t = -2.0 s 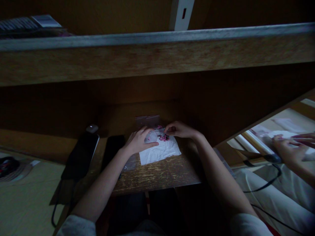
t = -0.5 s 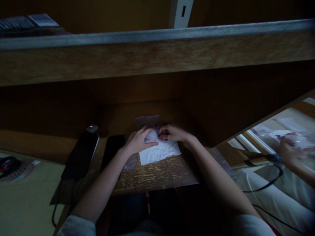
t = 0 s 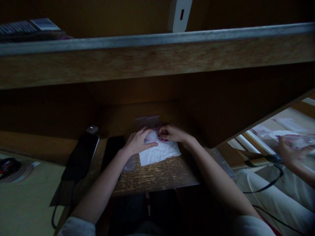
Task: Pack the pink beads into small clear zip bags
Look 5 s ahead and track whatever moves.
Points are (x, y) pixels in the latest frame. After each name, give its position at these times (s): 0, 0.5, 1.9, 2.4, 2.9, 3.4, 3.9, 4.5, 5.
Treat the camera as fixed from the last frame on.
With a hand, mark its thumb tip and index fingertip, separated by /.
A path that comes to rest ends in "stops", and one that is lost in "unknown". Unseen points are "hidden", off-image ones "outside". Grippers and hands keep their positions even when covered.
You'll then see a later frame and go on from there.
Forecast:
small clear zip bag: (152, 136) (151, 137) (154, 141) (155, 141) (153, 141) (152, 140) (146, 131) (148, 122) (143, 122)
left hand: (157, 145)/(154, 131) (156, 143)/(152, 132) (149, 132)/(148, 134) (148, 134)/(149, 134) (150, 133)/(149, 136) (152, 134)/(151, 139) (144, 123)/(144, 129) (146, 129)/(144, 124) (141, 128)/(141, 121)
right hand: (161, 137)/(159, 137) (155, 137)/(153, 136) (162, 132)/(157, 126) (159, 134)/(153, 126) (156, 133)/(152, 125) (154, 132)/(152, 124) (153, 135)/(152, 119) (155, 126)/(155, 121) (151, 132)/(148, 125)

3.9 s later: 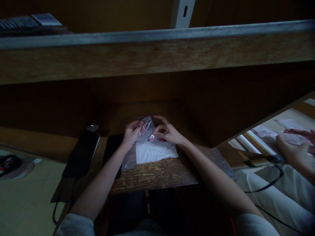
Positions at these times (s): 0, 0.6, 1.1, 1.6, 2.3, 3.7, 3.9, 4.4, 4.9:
small clear zip bag: (147, 129) (149, 121) (143, 121) stops
small clear zip bag: (129, 159) (129, 159) (129, 159) (129, 159) (129, 159) (129, 159) (128, 159) (122, 149) (145, 145)
left hand: (144, 122)/(145, 128) (147, 128)/(144, 123) (142, 126)/(142, 120) (142, 128)/(143, 123) (143, 126)/(140, 123) (131, 143)/(133, 143) (131, 143)/(131, 144) (128, 131)/(128, 131) (150, 134)/(151, 133)
right hand: (154, 134)/(153, 118) (155, 125)/(156, 120) (152, 131)/(148, 123) (155, 130)/(152, 123) (155, 126)/(153, 122) (164, 121)/(163, 122) (164, 121)/(163, 122) (163, 120)/(162, 121) (151, 132)/(151, 138)

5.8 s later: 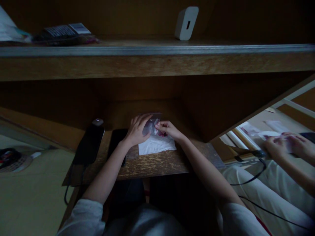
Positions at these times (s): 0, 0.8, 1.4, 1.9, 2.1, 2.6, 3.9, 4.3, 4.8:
left hand: (150, 131)/(153, 116) (158, 140)/(155, 123) (158, 139)/(154, 121) (158, 138)/(154, 123) (157, 136)/(152, 128) (159, 140)/(154, 129) stops
right hand: (156, 127)/(159, 132) (155, 131)/(155, 128) (154, 130)/(157, 129) (156, 132)/(149, 129) (156, 133)/(151, 131) (164, 132)/(162, 134) (159, 131)/(158, 132) (162, 135)/(161, 136) (162, 134)/(162, 136)

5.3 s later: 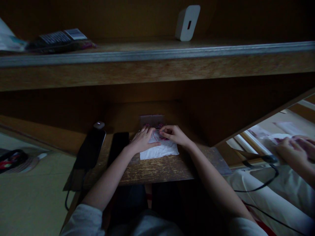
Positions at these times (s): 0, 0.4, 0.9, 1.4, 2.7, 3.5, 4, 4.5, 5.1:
small clear zip bag: (155, 136) (155, 136) (154, 136) (154, 136) (154, 136) (155, 136) (155, 136) (154, 136) (139, 127)
left hand: (160, 145)/(155, 133) (160, 144)/(156, 133) (160, 145)/(156, 133) (160, 145)/(156, 133) (160, 144)/(156, 132) (160, 145)/(156, 133) (160, 145)/(157, 133) (161, 145)/(156, 133) (128, 114)/(145, 119)
right hand: (160, 134)/(159, 135) (162, 141)/(161, 139) (162, 140)/(160, 138) (161, 141)/(160, 140) (164, 142)/(161, 141) (165, 136)/(164, 137) (165, 142)/(163, 140) (159, 138)/(158, 138) (167, 138)/(164, 137)

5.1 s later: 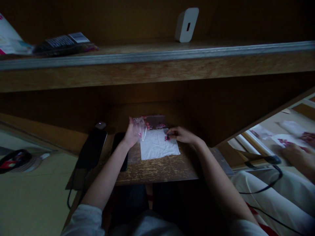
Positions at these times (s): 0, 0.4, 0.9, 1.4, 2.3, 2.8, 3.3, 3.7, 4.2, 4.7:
small clear zip bag: (140, 127) (143, 127) (154, 135) (153, 135) (156, 141) (156, 142) (155, 142) (155, 141) (155, 137) (157, 131)
left hand: (129, 114)/(146, 119) (141, 121)/(149, 122) (161, 144)/(157, 132) (160, 144)/(155, 128) (155, 133)/(149, 128) (156, 134)/(154, 129) (156, 134)/(154, 129) (155, 134)/(153, 131) (154, 130)/(156, 129) (154, 131)/(155, 126)
right hand: (168, 139)/(165, 137) (168, 138)/(168, 137) (160, 136)/(160, 135) (157, 140)/(157, 140) (161, 134)/(158, 128) (158, 134)/(156, 128) (158, 135)/(155, 128) (158, 135)/(154, 128) (161, 131)/(160, 123) (164, 128)/(162, 121)

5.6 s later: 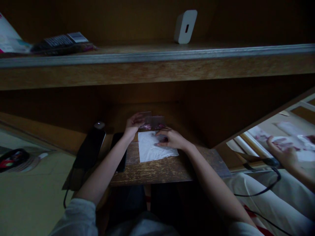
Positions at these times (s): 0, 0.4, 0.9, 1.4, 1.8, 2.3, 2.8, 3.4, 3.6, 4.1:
small clear zip bag: (132, 153) (132, 153) (132, 153) (134, 152) (135, 150) (150, 127) (151, 138) (147, 135) (148, 139) (152, 142)
left hand: (145, 122)/(142, 114) (148, 123)/(147, 116) (139, 128)/(138, 123) (134, 144)/(134, 143) (133, 141)/(134, 142) (141, 124)/(137, 122) (151, 134)/(155, 132) (140, 123)/(138, 119) (141, 123)/(142, 119) (160, 154)/(160, 135)
right hand: (158, 145)/(155, 137) (159, 145)/(154, 137) (159, 144)/(154, 136) (159, 142)/(155, 136) (159, 143)/(155, 136) (159, 144)/(154, 137) (157, 134)/(157, 138) (161, 133)/(162, 137) (159, 137)/(161, 140) (159, 137)/(160, 141)

